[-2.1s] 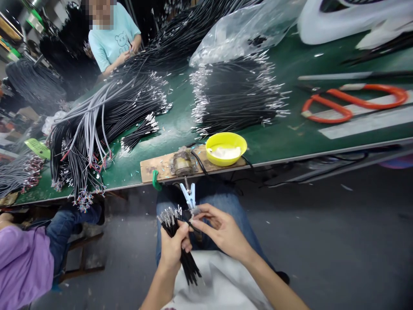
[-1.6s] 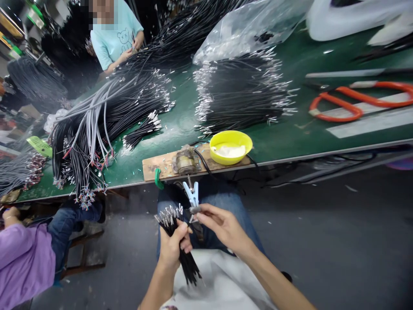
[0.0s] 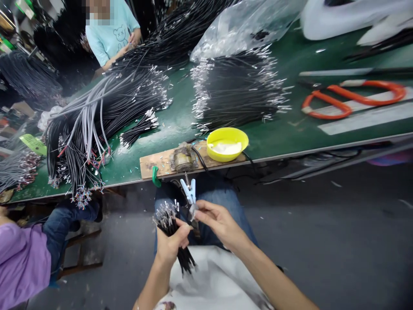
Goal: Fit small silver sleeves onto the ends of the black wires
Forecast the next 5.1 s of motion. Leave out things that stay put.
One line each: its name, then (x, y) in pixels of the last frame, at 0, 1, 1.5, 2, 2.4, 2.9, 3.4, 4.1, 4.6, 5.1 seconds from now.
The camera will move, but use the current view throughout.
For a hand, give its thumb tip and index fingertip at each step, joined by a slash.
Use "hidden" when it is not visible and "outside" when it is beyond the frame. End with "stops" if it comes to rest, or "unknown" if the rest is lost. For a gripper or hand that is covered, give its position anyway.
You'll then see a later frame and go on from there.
bundle of short black wires: (174, 234) (172, 219) (176, 230) (175, 228) (172, 225) (174, 227) (175, 229) (176, 232) (170, 231) (172, 228)
left hand: (188, 225)/(188, 230) (192, 214)/(187, 215) (192, 221)/(189, 228) (190, 218)/(185, 224) (189, 216)/(185, 219) (193, 219)/(187, 228) (192, 219)/(184, 226) (187, 214)/(181, 221) (184, 212)/(177, 220) (187, 217)/(180, 219)
right hand: (193, 209)/(192, 212) (195, 179)/(183, 194) (197, 216)/(190, 213) (193, 216)/(192, 219) (192, 212)/(187, 215) (190, 216)/(192, 220) (191, 215)/(196, 221) (188, 214)/(188, 214) (195, 217)/(192, 220) (188, 215)/(188, 216)

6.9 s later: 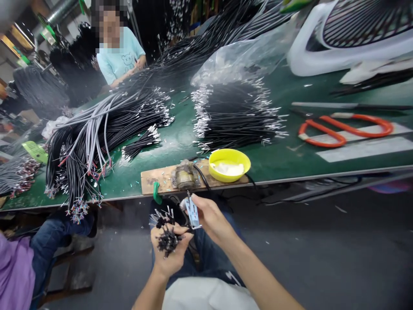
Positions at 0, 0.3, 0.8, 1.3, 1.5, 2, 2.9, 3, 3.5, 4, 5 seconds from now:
bundle of short black wires: hidden (169, 235) (170, 244) (183, 263) (187, 268) (189, 276) (184, 267) (186, 269) (183, 263) (183, 261) (168, 247)
right hand: (190, 194)/(185, 210) (193, 196)/(185, 208) (201, 216)/(196, 225) (191, 247)/(188, 246) (195, 245)/(192, 250) (194, 248)/(194, 255) (199, 241)/(203, 256) (198, 240)/(200, 252) (196, 239)/(194, 237) (200, 244)/(203, 251) (193, 233)/(196, 243)

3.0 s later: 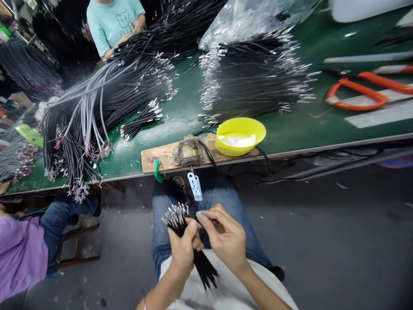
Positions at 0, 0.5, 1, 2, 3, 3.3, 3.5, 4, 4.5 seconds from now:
bundle of short black wires: (186, 240) (182, 235) (183, 233) (168, 221) (169, 218) (168, 210) (171, 208) (170, 210) (177, 228)
left hand: (195, 219)/(194, 228) (190, 217)/(186, 228) (196, 220)/(195, 229) (187, 214)/(182, 218) (195, 216)/(187, 218) (195, 209)/(189, 211) (198, 209)/(194, 212) (194, 210)/(190, 212) (195, 222)/(196, 225)
right hand: (199, 213)/(200, 224) (197, 212)/(195, 211) (201, 216)/(204, 224) (194, 207)/(196, 216) (196, 180)/(198, 192) (194, 168)/(186, 184) (193, 168)/(190, 183) (204, 171)/(198, 189) (200, 204)/(203, 216)

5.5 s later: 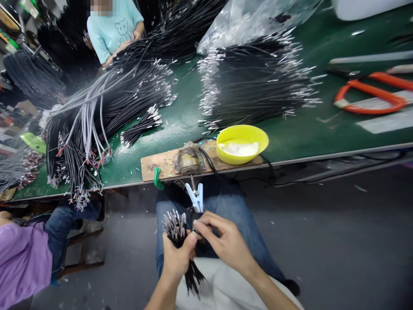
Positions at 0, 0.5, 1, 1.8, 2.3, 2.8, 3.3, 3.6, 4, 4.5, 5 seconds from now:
bundle of short black wires: (181, 245) (181, 247) (186, 247) (183, 245) (178, 236) (180, 240) (181, 255) (183, 259) (182, 257) (180, 256) (177, 252)
left hand: (195, 229)/(191, 239) (195, 229)/(190, 238) (195, 228)/(196, 237) (191, 224)/(192, 232) (199, 234)/(192, 239) (197, 235)/(196, 247) (195, 239)/(193, 247) (193, 243)/(196, 250) (193, 237)/(193, 246) (190, 236)/(190, 244) (185, 231)/(187, 239)
right hand: (193, 220)/(199, 235) (193, 223)/(192, 226) (199, 220)/(198, 228) (199, 221)/(202, 232) (199, 221)/(201, 233) (203, 228)/(206, 244) (201, 231)/(204, 247) (207, 226)/(205, 235) (199, 233)/(202, 246) (201, 236)/(205, 251) (197, 230)/(194, 226)

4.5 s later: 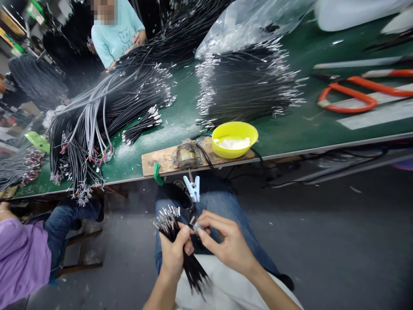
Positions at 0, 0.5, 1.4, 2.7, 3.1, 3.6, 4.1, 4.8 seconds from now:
bundle of short black wires: (178, 244) (176, 240) (167, 213) (184, 236) (180, 239) (181, 240) (184, 244) (183, 244)
left hand: (187, 225)/(188, 233) (183, 220)/(185, 229) (192, 214)/(183, 213) (201, 232)/(196, 224) (193, 224)/(190, 230) (194, 224)/(191, 229) (188, 224)/(190, 233) (189, 228)/(191, 240)
right hand: (199, 225)/(202, 238) (194, 219)/(192, 216) (194, 174)/(182, 189) (189, 218)/(186, 221) (192, 215)/(194, 226) (191, 215)/(199, 229) (190, 217)/(192, 229) (190, 222)/(188, 227)

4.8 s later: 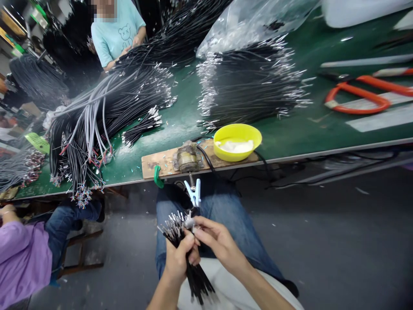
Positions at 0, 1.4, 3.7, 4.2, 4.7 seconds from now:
bundle of short black wires: (184, 250) (179, 245) (182, 244) (185, 244) (182, 241)
left hand: (189, 233)/(192, 244) (189, 231)/(190, 241) (194, 228)/(192, 237) (198, 232)/(204, 246) (195, 227)/(200, 240)
right hand: (191, 228)/(189, 232) (193, 228)/(192, 230) (224, 248)/(227, 263) (201, 230)/(201, 226) (199, 228)/(202, 235)

